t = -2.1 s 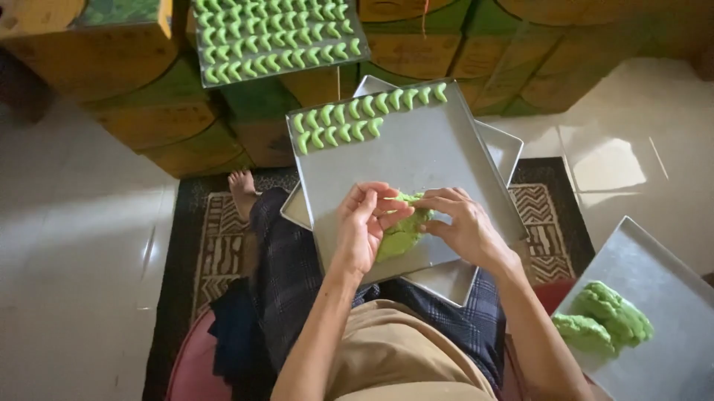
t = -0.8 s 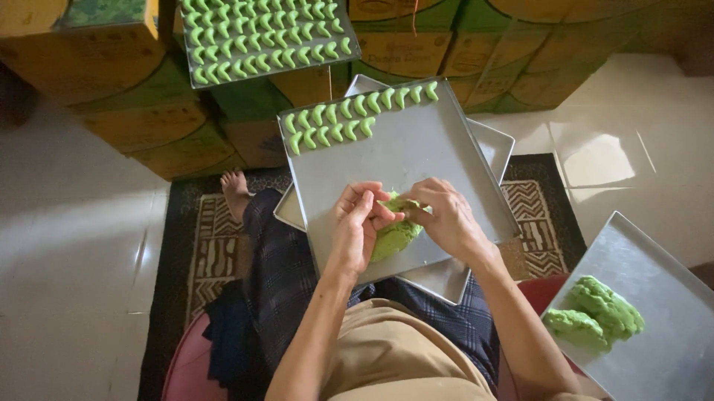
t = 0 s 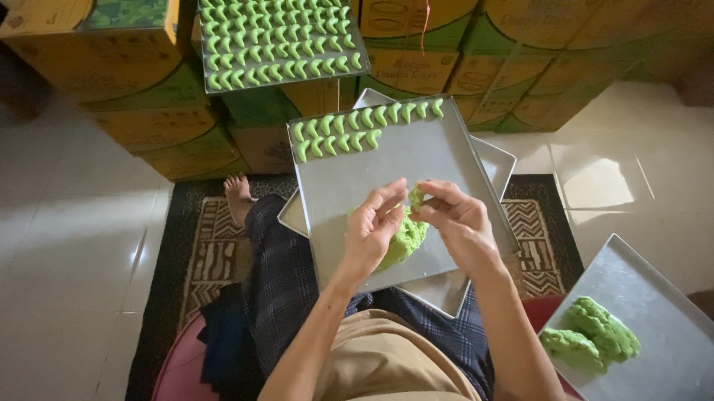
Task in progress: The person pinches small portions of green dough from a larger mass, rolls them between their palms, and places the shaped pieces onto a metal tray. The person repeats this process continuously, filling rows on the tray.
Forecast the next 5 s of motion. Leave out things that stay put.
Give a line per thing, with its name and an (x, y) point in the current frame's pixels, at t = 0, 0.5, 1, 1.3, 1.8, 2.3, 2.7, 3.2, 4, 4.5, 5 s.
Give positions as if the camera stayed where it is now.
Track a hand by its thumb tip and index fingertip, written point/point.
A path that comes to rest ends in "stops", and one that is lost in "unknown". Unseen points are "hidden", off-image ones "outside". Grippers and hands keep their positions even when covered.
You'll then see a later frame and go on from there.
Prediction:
small green dough piece: (416, 198) (402, 204) (397, 200) (408, 202) (403, 202) (398, 207) (385, 211) (365, 224) hidden hidden hidden
left hand: (402, 212)/(403, 181) (398, 205)/(396, 190) (392, 204)/(394, 188) (403, 206)/(406, 192) (398, 198)/(410, 194) (374, 179)/(410, 173) (352, 173)/(406, 156) (319, 166)/(362, 141) (357, 173)/(403, 154) (325, 168)/(367, 143) (342, 173)/(389, 151)
right hand: (420, 210)/(420, 188) (425, 220)/(420, 203) (421, 223)/(417, 212) (416, 201)/(418, 192) (412, 198)/(404, 193) (396, 208)/(392, 189) (383, 251)/(378, 188) (390, 264)/(366, 222) (396, 264)/(375, 204) (411, 278)/(374, 231) (395, 268)/(370, 213)

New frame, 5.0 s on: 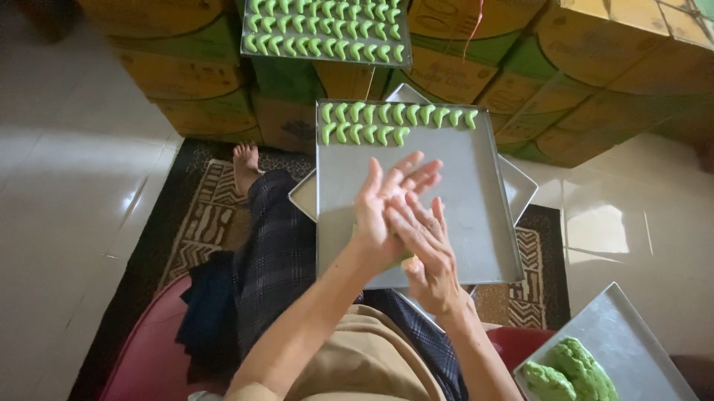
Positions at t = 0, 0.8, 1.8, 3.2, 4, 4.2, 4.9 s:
small green dough piece: hidden (397, 224) (408, 192) (417, 135) stops
small green dough piece: hidden hidden hidden hidden hidden (434, 224) (448, 200)
left hand: (368, 161)/(419, 150) (366, 158)/(417, 146) (403, 185)/(416, 186) (384, 199)/(390, 189) (386, 198)/(392, 189) (385, 198)/(391, 189) (414, 209)/(421, 188)
right hand: (405, 271)/(388, 209) (405, 235)/(402, 201) (420, 191)/(420, 178) (433, 193)/(424, 179) (426, 246)/(425, 219) (431, 237)/(429, 221) (447, 206)/(449, 193)

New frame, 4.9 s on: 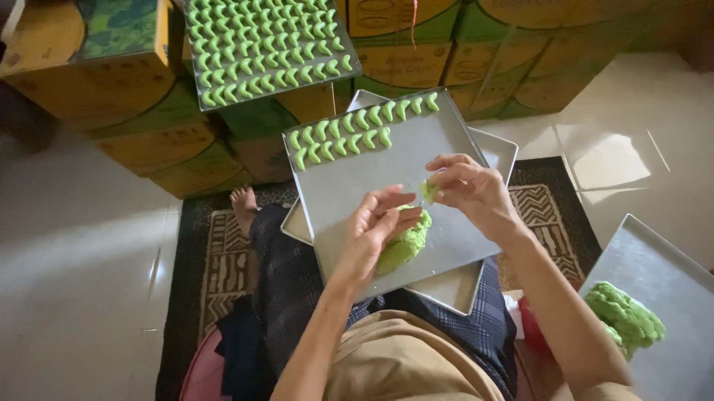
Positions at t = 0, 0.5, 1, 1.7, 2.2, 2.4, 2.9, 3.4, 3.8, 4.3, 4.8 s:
small green dough piece: (428, 190) (400, 201) (404, 205) (396, 204) (403, 204) (409, 197) (364, 208) (365, 198) (365, 209) (366, 224) (371, 214)
left hand: (398, 210)/(400, 187) (394, 202)/(401, 194) (398, 204)/(406, 207) (390, 206)/(400, 194) (392, 196)/(411, 209) (400, 195)/(414, 203) (330, 162)/(365, 143) (344, 169)/(390, 148) (340, 171)/(392, 148) (331, 171)/(376, 143) (333, 168)/(379, 146)
right hand: (429, 197)/(428, 183) (405, 203)/(409, 183) (408, 201)/(404, 199) (414, 220)/(414, 213) (407, 205)/(403, 199) (412, 205)/(402, 190) (377, 233)/(367, 203) (388, 246)/(367, 196) (384, 254)/(363, 202) (397, 273)/(367, 219) (391, 276)/(364, 223)

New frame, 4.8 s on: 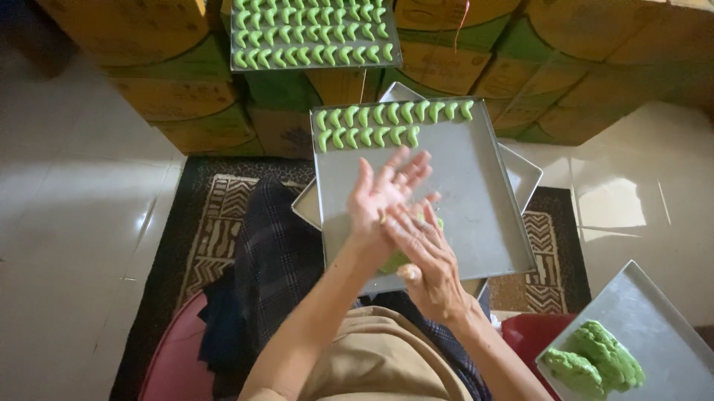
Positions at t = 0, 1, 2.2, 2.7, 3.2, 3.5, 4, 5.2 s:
small green dough piece: (395, 212) (408, 195) (434, 136) stops
small green dough piece: hidden hidden hidden hidden hidden hidden (437, 220) (414, 202)
left hand: (359, 157)/(408, 144) (392, 189)/(401, 197) (387, 203)/(396, 190) (390, 203)/(396, 192) (388, 202)/(394, 190) (387, 201)/(393, 191) (390, 203)/(395, 194) (408, 199)/(413, 188)
right hand: (403, 278)/(383, 219) (415, 197)/(412, 185) (432, 133)/(429, 127) (440, 140)/(435, 128) (425, 230)/(428, 214) (433, 221)/(433, 215) (437, 229)/(433, 211) (435, 222)/(432, 209)

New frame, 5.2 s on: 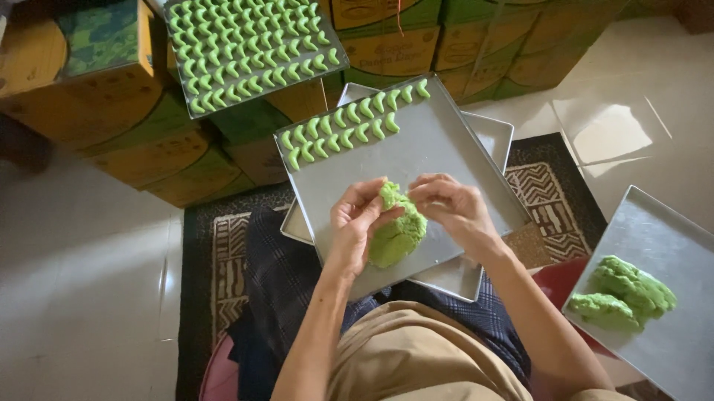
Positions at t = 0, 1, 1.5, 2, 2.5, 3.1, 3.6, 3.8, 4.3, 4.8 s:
left hand: (383, 194)/(384, 182) (387, 202)/(385, 183) (391, 200)/(403, 199) (352, 173)/(384, 152) (338, 168)/(387, 143) (316, 171)/(359, 140) (336, 178)/(385, 153) (305, 177)/(349, 147) (335, 184)/(378, 155) (313, 179)/(362, 148)
right hand: (415, 208)/(409, 196) (421, 210)/(418, 197) (394, 204)/(391, 198) (380, 211)/(369, 199) (379, 271)/(359, 201) (399, 287)/(367, 223) (381, 278)/(359, 208) (396, 298)/(363, 236) (380, 292)/(357, 220) (381, 313)/(353, 238)

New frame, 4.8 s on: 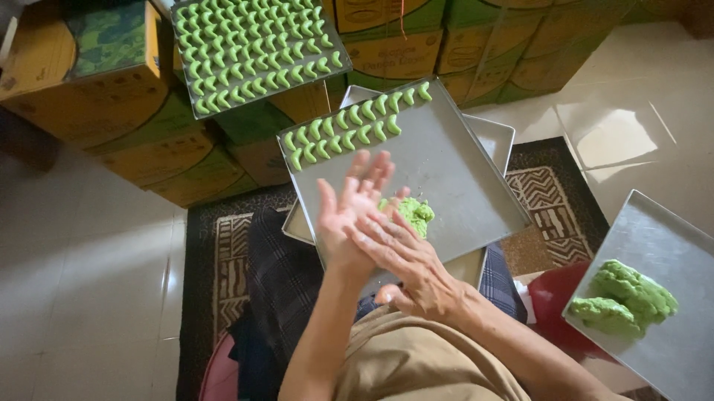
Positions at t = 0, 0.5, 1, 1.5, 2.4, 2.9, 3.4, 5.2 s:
small green dough piece: hidden hidden hidden (369, 237) (384, 210) (382, 206) (390, 190) (428, 122)
left hand: (314, 178)/(363, 149) (303, 181)/(347, 149) (326, 189)/(374, 158) (329, 185)/(374, 161) (374, 217)/(382, 215) (374, 215)/(380, 210) (381, 217)/(378, 200) (365, 210)/(369, 196)
right hand: (379, 311)/(352, 236) (379, 316)/(352, 243) (379, 283)/(347, 223) (375, 233)/(366, 220) (392, 213)/(384, 196) (388, 215)/(386, 184) (392, 187)/(388, 177) unknown

